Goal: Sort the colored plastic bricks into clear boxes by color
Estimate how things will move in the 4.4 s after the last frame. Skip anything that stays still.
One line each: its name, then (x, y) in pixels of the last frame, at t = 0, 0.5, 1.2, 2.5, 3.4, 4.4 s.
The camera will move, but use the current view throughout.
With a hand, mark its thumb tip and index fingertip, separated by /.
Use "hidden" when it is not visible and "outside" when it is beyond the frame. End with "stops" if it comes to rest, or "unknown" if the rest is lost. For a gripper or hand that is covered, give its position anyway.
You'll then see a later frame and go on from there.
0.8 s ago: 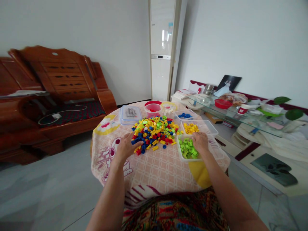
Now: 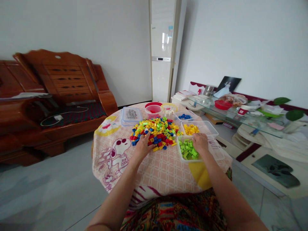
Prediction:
left hand: (152, 145)/(150, 132) (153, 128)/(155, 121) (152, 129)/(154, 124) (180, 131)/(183, 125) (161, 131)/(163, 129) (162, 134)/(162, 135)

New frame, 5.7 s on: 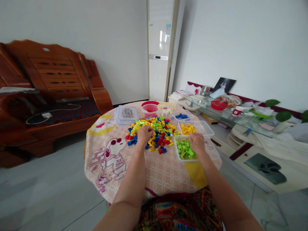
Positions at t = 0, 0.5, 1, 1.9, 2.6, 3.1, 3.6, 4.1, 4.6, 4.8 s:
small yellow brick: hidden hidden hidden hidden (156, 135) (179, 127) hidden hidden hidden hidden
left hand: (152, 132)/(153, 132) (154, 133)/(156, 132) (172, 129)/(173, 126) (153, 139)/(155, 136) (157, 137)/(157, 135) (179, 131)/(179, 126) (150, 131)/(152, 131) (152, 139)/(154, 139) (154, 134)/(154, 132) (157, 131)/(157, 129)

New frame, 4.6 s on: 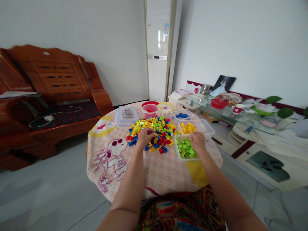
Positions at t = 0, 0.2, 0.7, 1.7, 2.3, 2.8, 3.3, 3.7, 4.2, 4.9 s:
left hand: (154, 134)/(155, 132) (158, 131)/(158, 129) (168, 132)/(170, 127) (156, 136)/(157, 132) (162, 131)/(163, 130) (172, 133)/(174, 128) (163, 152)/(167, 152) (156, 131)/(159, 127) (153, 147)/(154, 144) (152, 143)/(153, 140)

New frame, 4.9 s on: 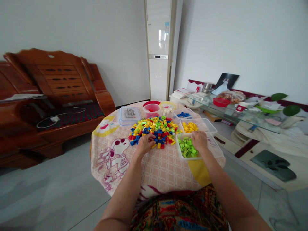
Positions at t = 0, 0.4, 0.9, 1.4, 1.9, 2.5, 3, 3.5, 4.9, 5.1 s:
small yellow brick: hidden hidden hidden hidden (155, 144) (180, 131) hidden hidden hidden hidden
left hand: (154, 143)/(155, 139) (156, 137)/(157, 136) (183, 130)/(185, 121) (153, 141)/(153, 143) (154, 144)/(156, 142) (179, 133)/(181, 130) (168, 135)/(170, 129) (160, 145)/(163, 140) (180, 130)/(183, 126) (181, 129)/(185, 123)

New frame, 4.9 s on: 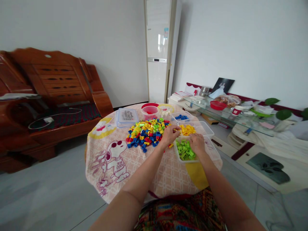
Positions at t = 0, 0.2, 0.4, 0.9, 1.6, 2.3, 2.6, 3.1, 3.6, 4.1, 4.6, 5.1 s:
left hand: (178, 133)/(181, 129) (179, 132)/(183, 126) (162, 133)/(164, 129) (166, 141)/(168, 140) (164, 138)/(166, 137) (168, 137)/(167, 135) (179, 131)/(180, 125) (170, 135)/(171, 132) (166, 131)/(166, 129) (174, 135)/(176, 132) (171, 140)/(171, 139) (171, 139)/(171, 139)

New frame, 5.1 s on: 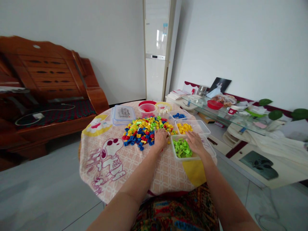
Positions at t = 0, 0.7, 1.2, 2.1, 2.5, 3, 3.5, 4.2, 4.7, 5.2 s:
left hand: (168, 137)/(168, 137) (171, 132)/(172, 132) (158, 128)/(159, 124) (154, 129)/(155, 128) (154, 129)/(155, 128) (167, 132)/(170, 132) (155, 128)/(155, 128) (161, 130)/(163, 129) (173, 136)/(177, 135) (158, 133)/(160, 132)

